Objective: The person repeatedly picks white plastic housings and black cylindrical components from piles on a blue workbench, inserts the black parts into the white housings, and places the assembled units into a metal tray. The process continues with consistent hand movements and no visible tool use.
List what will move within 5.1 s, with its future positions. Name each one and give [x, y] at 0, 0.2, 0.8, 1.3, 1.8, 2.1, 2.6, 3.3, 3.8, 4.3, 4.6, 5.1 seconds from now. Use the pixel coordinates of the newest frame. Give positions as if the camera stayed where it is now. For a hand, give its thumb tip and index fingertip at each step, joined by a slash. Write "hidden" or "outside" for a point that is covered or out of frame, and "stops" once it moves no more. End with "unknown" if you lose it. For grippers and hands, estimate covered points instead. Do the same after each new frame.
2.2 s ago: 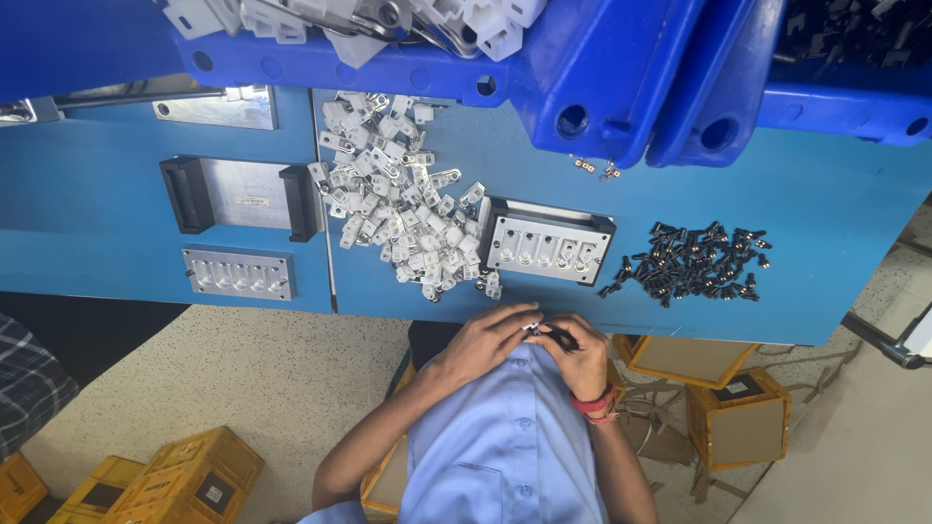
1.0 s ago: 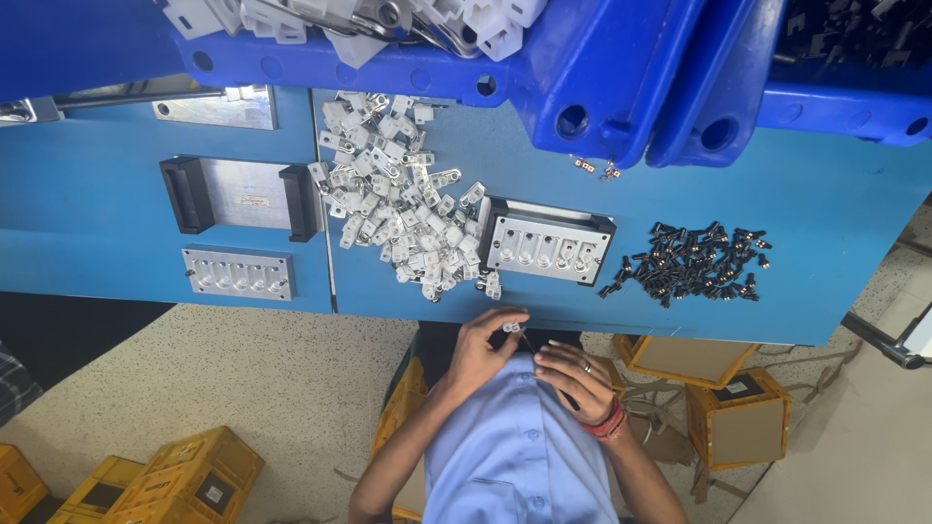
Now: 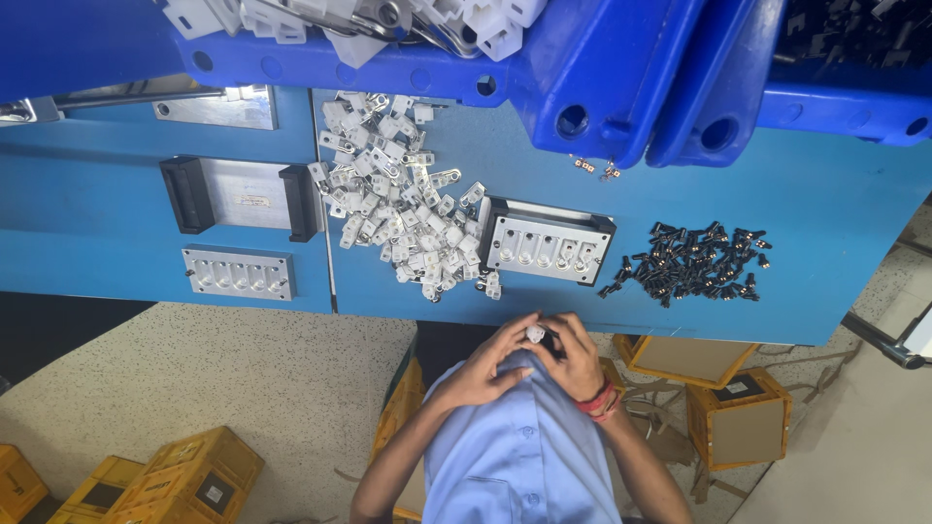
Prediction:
black tweezers: [555, 344] [577, 336] [641, 313] [615, 323] [593, 327] [579, 329] [553, 333] [561, 364] [599, 350] [629, 320] [626, 313] [589, 326]
white plastic housing: [534, 333] [549, 290] [548, 250] stops
white plastic housing: [492, 285] [492, 285] [499, 288] [525, 332] [517, 333] [522, 327] [517, 330] [530, 326] [529, 245] stops
white plastic housing: hidden hidden hidden [485, 291] [485, 291] [485, 291] [485, 291] [485, 291] [486, 293] [486, 294] [512, 320] [543, 335]
small black cylindrical component: [609, 290] [609, 290] [609, 290] [593, 308] [536, 336] hidden hidden hidden hidden hidden hidden hidden
small black cylindrical component: hidden hidden hidden hidden [615, 287] [615, 287] [615, 287] [615, 287] [615, 287] [615, 287] [606, 296] [551, 333]
left hand: [527, 364]/[529, 315] [501, 309]/[498, 287] [499, 296]/[484, 296] [509, 326]/[519, 325] [528, 343]/[531, 327] [521, 332]/[525, 310] [519, 340]/[526, 317] [529, 335]/[542, 311] [535, 264]/[532, 237] [495, 310]/[494, 289] [508, 328]/[507, 319] [539, 342]/[554, 324]
right hand: [526, 345]/[539, 319] [537, 303]/[550, 279] [622, 299]/[630, 288] [592, 308]/[601, 298] [548, 345]/[549, 335] [537, 341]/[536, 330] [520, 335]/[534, 323] [547, 366]/[547, 357] [588, 352]/[594, 348] [615, 306]/[626, 295] [606, 295]/[620, 294] [560, 352]/[554, 345]

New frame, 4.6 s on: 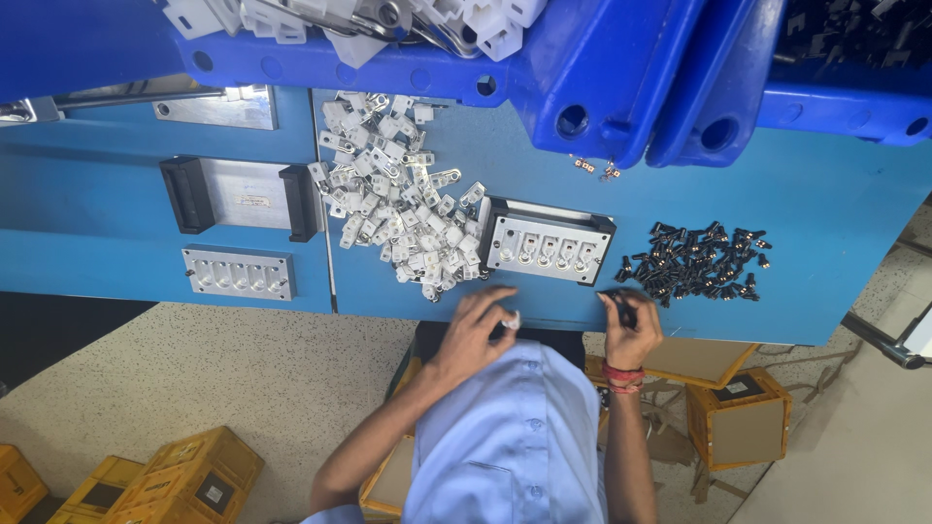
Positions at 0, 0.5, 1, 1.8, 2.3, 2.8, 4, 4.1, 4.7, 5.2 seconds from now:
black tweezers: [625, 313] [588, 325] [548, 339] [558, 366] [565, 374] [558, 365] [561, 369] [559, 369] [561, 362] [585, 383]
white plastic housing: [511, 320] [542, 334] [523, 326] [524, 328] [530, 327] [522, 317] [528, 324] [527, 324] [525, 319] [516, 297]
small black cylindrical component: [604, 295] [549, 333] hidden hidden hidden hidden hidden hidden hidden hidden
left hand: [507, 328]/[506, 319] [538, 342]/[553, 324] [526, 333]/[537, 313] [535, 340]/[542, 316] [533, 333]/[545, 313] [524, 324]/[536, 307] [533, 334]/[542, 313] [531, 333]/[540, 312] [533, 329]/[540, 307] [515, 304]/[518, 282]
right hand: [605, 295]/[619, 294] [558, 352]/[552, 345] [558, 334]/[546, 323] [558, 378]/[554, 372] [557, 368]/[554, 359] [551, 363]/[549, 358] [556, 365]/[552, 356] [552, 366]/[549, 357] [553, 355]/[548, 346] [560, 362]/[560, 357]

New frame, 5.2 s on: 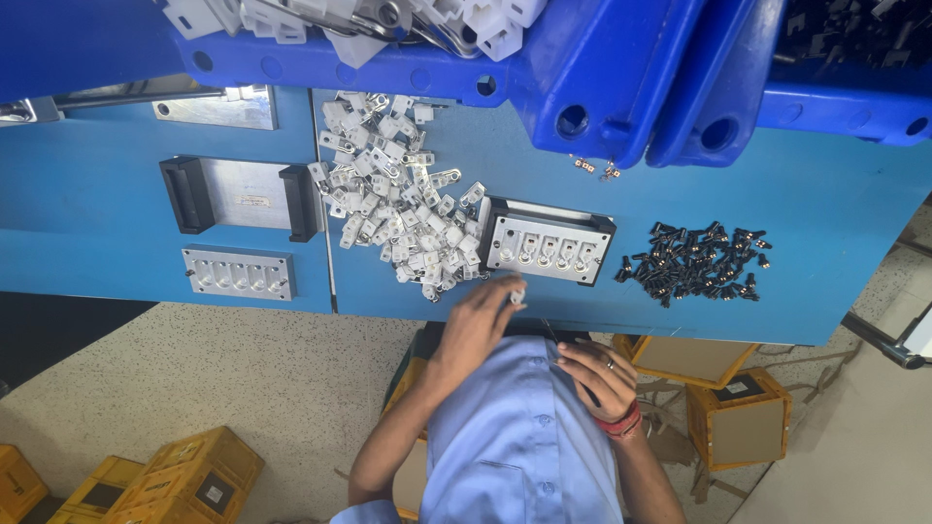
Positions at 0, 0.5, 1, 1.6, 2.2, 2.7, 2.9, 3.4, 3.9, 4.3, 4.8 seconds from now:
metal tray with five slots: [546, 250] [546, 250] [547, 250] [314, 248] [233, 204] stops
metal tray with five slots: [237, 274] [237, 274] [237, 274] [237, 274] [237, 274] [241, 273] [309, 297] [544, 294] [544, 262] stops
black tweezers: [585, 383] [574, 370] hidden hidden hidden [605, 279] [606, 279] [614, 299] [628, 320] [642, 295] [640, 319]
white plastic housing: [548, 250] [548, 250] [548, 250] [314, 248] [233, 206] stops
white plastic housing: [529, 247] [529, 247] [529, 247] [290, 247] [212, 204] stops
white plastic housing: [517, 297] [512, 242] [510, 244] [267, 245] [191, 203] stops
small black cylindrical component: hidden hidden hidden hidden hidden hidden hidden hidden hidden [629, 271] [614, 300]
left hand: [515, 304]/[519, 282] [513, 261]/[507, 226] [543, 270]/[542, 272] [314, 269]/[302, 247] [253, 252]/[244, 227] [259, 294]/[251, 251] [324, 323]/[306, 277] [534, 327]/[554, 262] [538, 297]/[562, 227] [533, 298]/[575, 224] [491, 298]/[467, 282]
right hand: [560, 362]/[561, 357] [563, 359]/[559, 352] [560, 330]/[559, 322] [564, 327]/[562, 320] [558, 315]/[561, 310] [573, 272]/[610, 251] [576, 269]/[606, 249] [592, 289]/[612, 270] [604, 307]/[617, 297] [623, 277]/[640, 273] [612, 306]/[621, 301]

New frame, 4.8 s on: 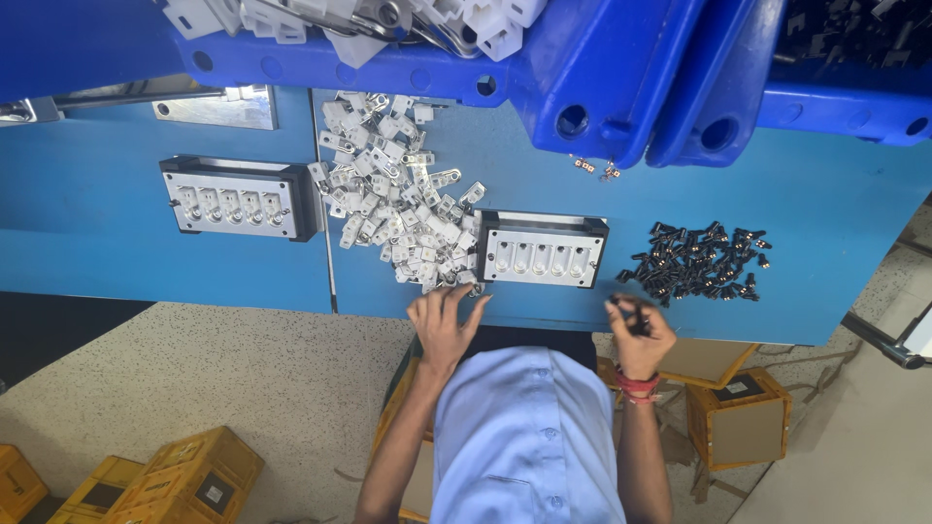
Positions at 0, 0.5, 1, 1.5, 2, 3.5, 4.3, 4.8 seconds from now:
black tweezers: [639, 319] [543, 342] [527, 334] [544, 334] hidden [658, 296] [546, 344] [553, 375]
white plastic housing: hidden [480, 298] [473, 309] [504, 329] [514, 327] [580, 262] stops
white plastic housing: hidden hidden [473, 288] [473, 288] [473, 288] [480, 293] [514, 335] [509, 329]
small black cylindrical component: [613, 300] [520, 333] [505, 328] hidden hidden hidden hidden hidden
left hand: [490, 297]/[466, 282] [491, 312]/[475, 309] [476, 314]/[471, 296] [504, 336]/[510, 314] [514, 334]/[521, 313] [481, 304]/[480, 285] [509, 344]/[522, 317] [509, 337]/[519, 311]
right hand: [611, 305]/[621, 301] [524, 339]/[526, 331] [506, 336]/[513, 324] [529, 334]/[528, 322] [540, 371]/[534, 356] [637, 284]/[649, 274] [516, 341]/[523, 328] [547, 377]/[543, 369]

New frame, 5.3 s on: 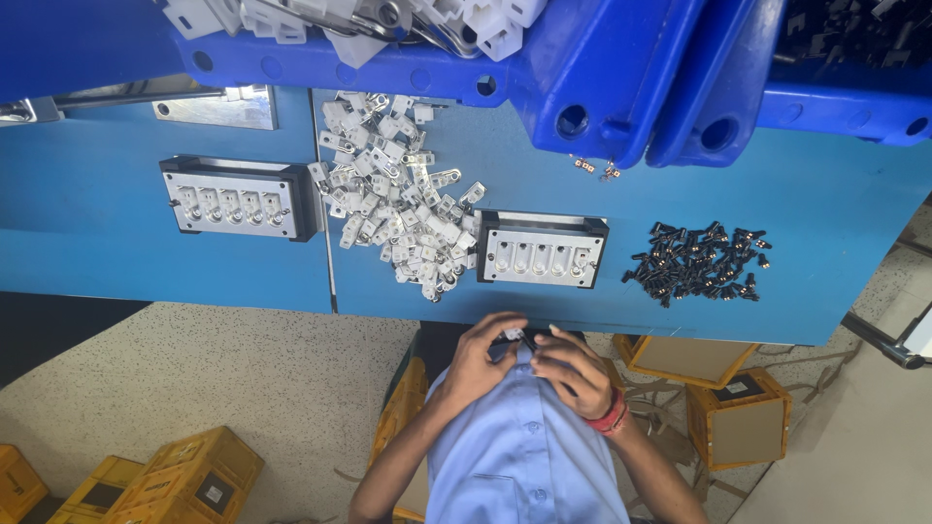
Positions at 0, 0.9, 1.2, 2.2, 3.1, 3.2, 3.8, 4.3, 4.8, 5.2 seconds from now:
black tweezers: [550, 367] [645, 305] [670, 289] [541, 341] hidden hidden hidden hidden [562, 352] [535, 341]
white plastic housing: [514, 333] [560, 261] stops
white plastic housing: hidden hidden [466, 284] [509, 335] [514, 327] [519, 325] [543, 257] stops
white plastic housing: hidden hidden hidden hidden hidden hidden hidden [482, 300] [520, 331] [503, 331]
left hand: [519, 344]/[527, 316] [456, 300]/[440, 284] [471, 292]/[459, 282] [506, 345]/[520, 321] [525, 346]/[527, 310] [527, 358]/[525, 304] [456, 299]/[434, 298] [487, 308]/[474, 298] [519, 337]/[525, 320] [504, 336]/[513, 316]
right hand: [538, 372]/[536, 359] [585, 275]/[599, 256] [650, 276]/[658, 263] [529, 352]/[525, 345] [545, 368]/[542, 360] [534, 352]/[541, 326] [541, 277]/[555, 252] [640, 263]/[650, 252] [540, 351]/[548, 343] [535, 335]/[530, 326]

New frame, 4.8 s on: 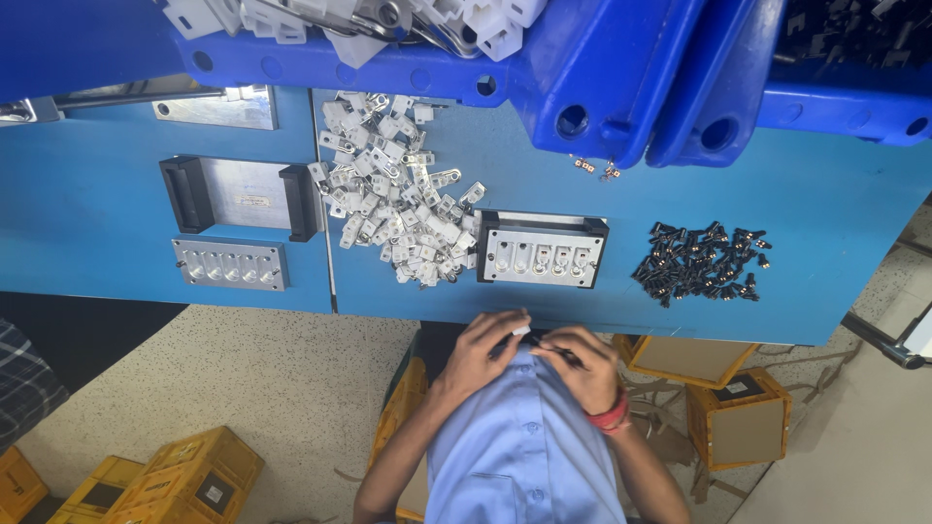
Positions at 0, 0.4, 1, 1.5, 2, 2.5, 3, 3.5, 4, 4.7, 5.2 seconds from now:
black tweezers: [562, 352] [535, 341] [538, 374] hidden hidden hidden hidden [538, 347] [532, 379] [541, 335] hidden
white plastic housing: [520, 330] [503, 331] [506, 331] [509, 324] [528, 278] [522, 258] [522, 258] [522, 258] [522, 258] [522, 258] hidden
white plastic housing: hidden hidden hidden hidden hidden [424, 271] [499, 317] [508, 334] [501, 329] [519, 324] [503, 258]
left hand: [519, 337]/[525, 320] [504, 336]/[513, 316] [507, 336]/[517, 314] [512, 331]/[521, 305] [447, 274]/[416, 254] [443, 271]/[423, 263] [505, 326]/[510, 303] [514, 345]/[523, 319] [504, 335]/[513, 310] [522, 362]/[516, 303] [437, 286]/[409, 275]
right hand: [540, 351]/[549, 343] [535, 335]/[530, 326] [532, 381]/[527, 366] [540, 359]/[537, 343] [514, 290]/[530, 267] [600, 264]/[613, 253] [646, 235]/[658, 229] [516, 343]/[521, 330] [528, 396]/[528, 383] [514, 336]/[524, 308] [500, 278]/[517, 246]

